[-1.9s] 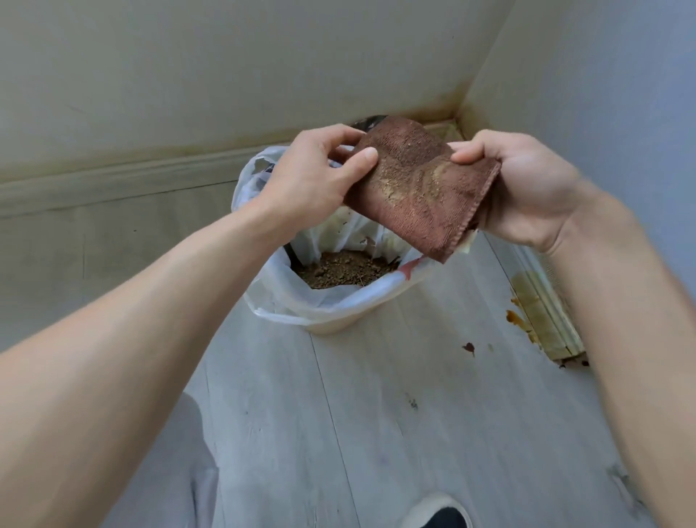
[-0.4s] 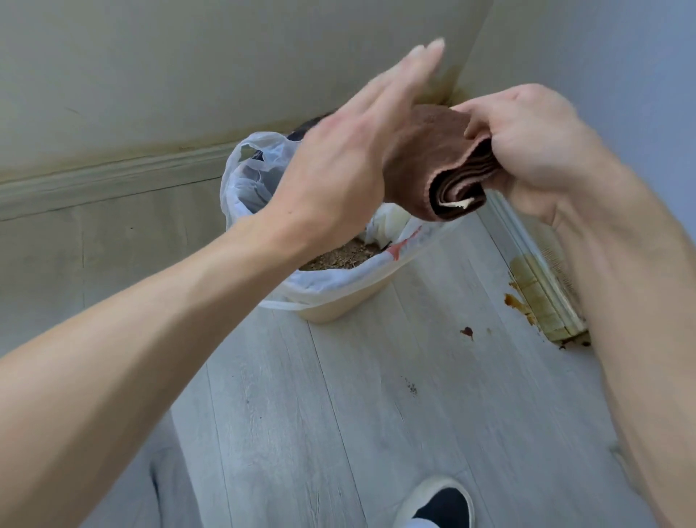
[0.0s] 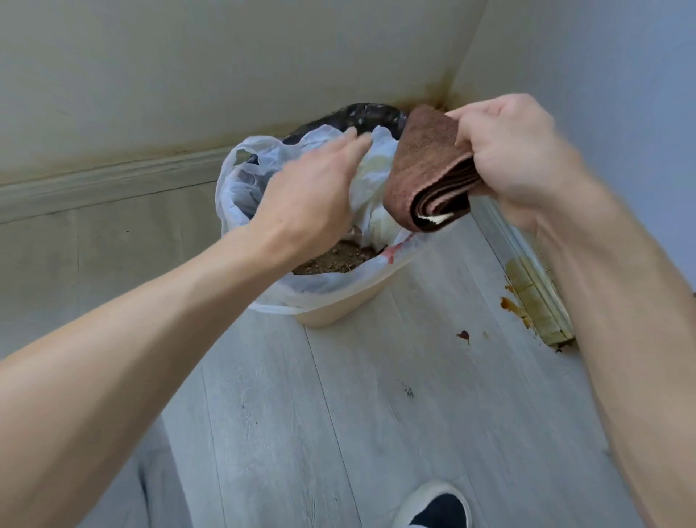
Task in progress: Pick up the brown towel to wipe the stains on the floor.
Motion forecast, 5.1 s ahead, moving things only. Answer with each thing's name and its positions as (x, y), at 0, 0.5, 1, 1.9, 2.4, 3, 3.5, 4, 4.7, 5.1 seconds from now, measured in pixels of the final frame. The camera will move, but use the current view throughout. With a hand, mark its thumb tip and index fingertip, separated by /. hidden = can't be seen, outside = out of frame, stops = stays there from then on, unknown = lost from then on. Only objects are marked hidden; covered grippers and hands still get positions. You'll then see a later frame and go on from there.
brown towel: (430, 169) (501, 183) (498, 378) (463, 412) (529, 456) (489, 477) (431, 427) (336, 395) (443, 395) (465, 191)
left hand: (316, 193)/(369, 130) (439, 225)/(483, 143) (443, 334)/(512, 322) (426, 338)/(456, 328) (418, 338)/(446, 325) (426, 351)/(452, 339) (415, 343)/(439, 329) (424, 325)/(451, 311) (404, 203)/(459, 185) (379, 203)/(439, 145)
right hand: (462, 137)/(447, 142) (540, 156)/(489, 134) (509, 347)/(486, 342) (449, 441)/(437, 414) (497, 465)/(505, 437) (492, 471)/(502, 450) (427, 450)/(429, 415) (341, 391)/(338, 373) (477, 363)/(427, 339) (471, 163)/(428, 160)

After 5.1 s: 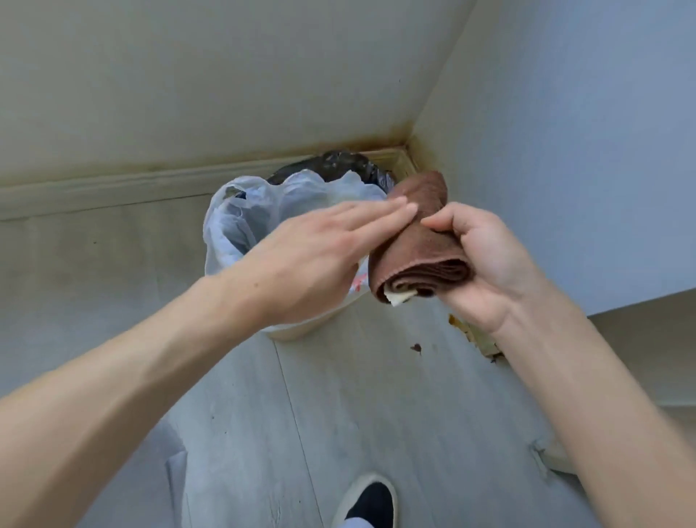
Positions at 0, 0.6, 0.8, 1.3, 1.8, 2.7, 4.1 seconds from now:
brown towel: (415, 245) (397, 234) (437, 237) (516, 352) (510, 442) (447, 323) (399, 301)
beige trash bin lined with plastic bags: (299, 240) (299, 240) (299, 240) (299, 240) (307, 246) (229, 249) (229, 249)
left hand: (353, 254)/(398, 208) (303, 233)/(351, 189) (360, 231)/(411, 184) (499, 336)/(512, 313) (384, 300)/(385, 257) (314, 336)/(304, 309) (327, 290)/(335, 270)
right hand: (420, 226)/(390, 218) (407, 226)/(402, 213) (450, 231)/(450, 216) (537, 360)/(521, 323) (518, 444)/(519, 427) (459, 320)/(459, 309) (407, 300)/(414, 294)

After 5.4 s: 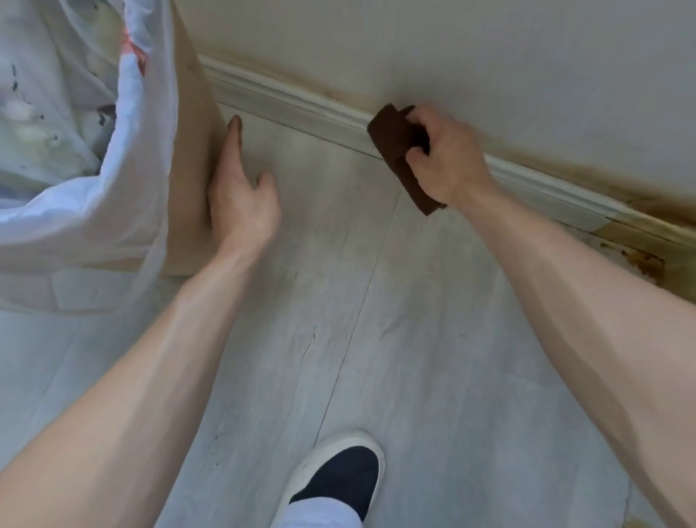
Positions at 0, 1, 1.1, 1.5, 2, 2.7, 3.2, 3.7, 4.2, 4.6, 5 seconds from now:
brown towel: (402, 155) (449, 217) (450, 221) (553, 301) (538, 475) (507, 428) (531, 351) (542, 287) (375, 245) (505, 260) (487, 227)
beige trash bin lined with plastic bags: (103, 147) (225, 198) stops
left hand: (260, 178)/(230, 122) (407, 216)/(417, 182) (422, 224)/(437, 192) (496, 259)/(518, 235) (570, 229)/(588, 220) (480, 213)/(507, 201) (438, 212)/(467, 194) (402, 197)/(427, 176) (379, 159)/(399, 134) (399, 177)/(426, 154) (410, 175)/(441, 155)
right hand: (418, 146)/(406, 125) (464, 230)/(443, 209) (461, 237)/(442, 215) (577, 304)/(576, 277) (550, 475)/(568, 472) (513, 422)/(523, 427) (535, 362)/(532, 363) (543, 290)/(551, 289) (373, 267)/(376, 270) (531, 263)/(512, 267) (517, 234)/(499, 231)

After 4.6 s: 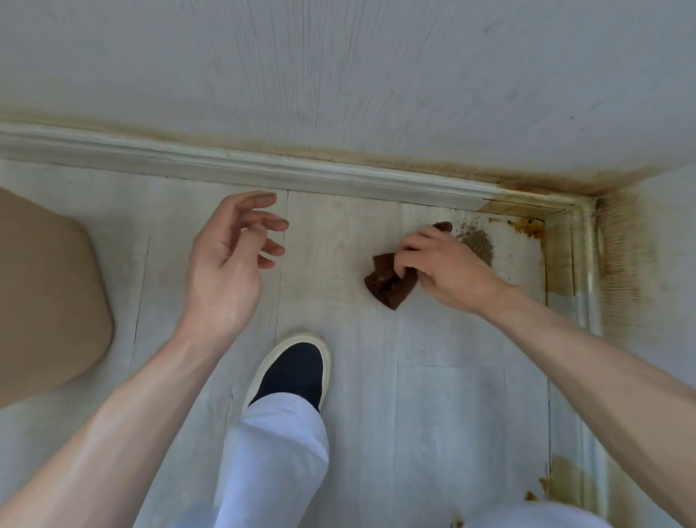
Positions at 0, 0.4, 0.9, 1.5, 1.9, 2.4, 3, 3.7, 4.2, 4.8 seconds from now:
brown towel: (398, 270) (379, 235) (404, 231) (546, 357) (515, 277) (516, 264) (526, 235) (495, 239) (489, 236) (459, 227)
left hand: (251, 234)/(272, 202) (265, 227)/(290, 198) (283, 231)/(311, 206) (365, 274)/(389, 257) (365, 288)/(391, 273) (355, 287)/(380, 272) (349, 279)/(375, 263) (335, 274)/(361, 258) (336, 275)/(362, 260) (329, 275)/(354, 259)
right hand: (422, 268)/(406, 276) (408, 235)/(390, 238) (443, 235)/(421, 233) (553, 357)/(570, 341) (529, 274)/(537, 260) (531, 254)/(533, 243) (529, 228)/(526, 219) (506, 228)/(499, 228) (503, 225)/(501, 225) (475, 214)/(473, 217)

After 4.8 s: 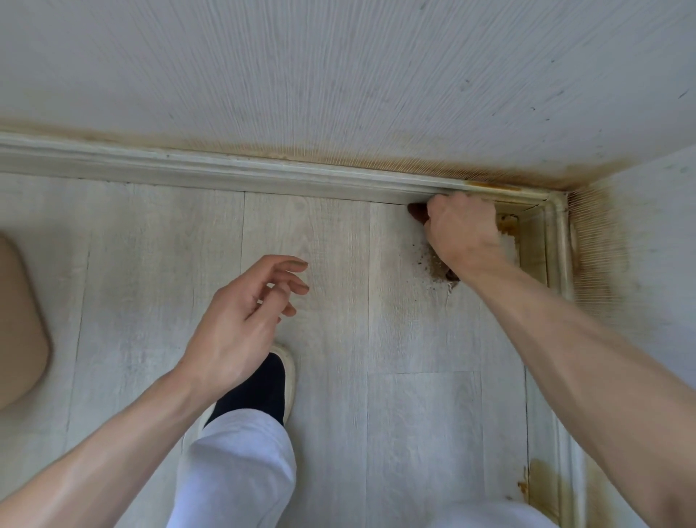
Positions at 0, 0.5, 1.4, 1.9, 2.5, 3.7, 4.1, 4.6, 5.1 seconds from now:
brown towel: (428, 226) (427, 231) (428, 234) (441, 244) (499, 260) (483, 272) (462, 278) (465, 291) (484, 298)
left hand: (279, 286)/(307, 268) (281, 290)/(309, 272) (283, 289)/(313, 272) (285, 288)/(315, 270) (288, 293)/(318, 276) (298, 301)/(327, 283) (301, 309)/(331, 288) (299, 304)/(328, 286) (31, 225)/(43, 157)
right hand: (444, 212)/(442, 215) (441, 219)/(435, 217) (445, 229)/(438, 217) (443, 221)/(440, 216) (497, 228)/(479, 218) (503, 262)/(497, 232) (476, 271)/(489, 243) (473, 280)/(493, 256) (498, 292)/(522, 259)

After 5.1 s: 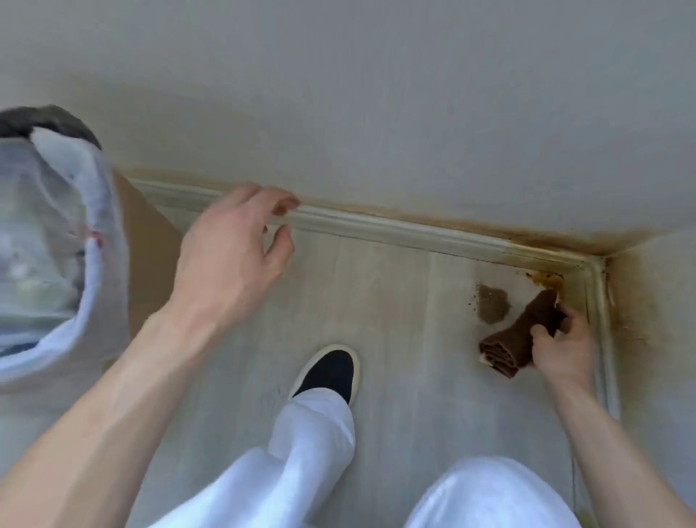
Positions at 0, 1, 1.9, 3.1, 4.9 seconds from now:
brown towel: (522, 333) (490, 329) (526, 372) (485, 303) (666, 275)
beige trash bin lined with plastic bags: (71, 250) (196, 239) (331, 215) stops
left hand: (283, 229)/(292, 202) (181, 330)/(209, 331) (436, 382)/(458, 386) (413, 360)/(432, 361) unknown
right hand: (533, 327)/(556, 304) (507, 322)/(522, 286) (544, 372)/(555, 354) (497, 296)/(503, 273) (667, 310)/(676, 290)

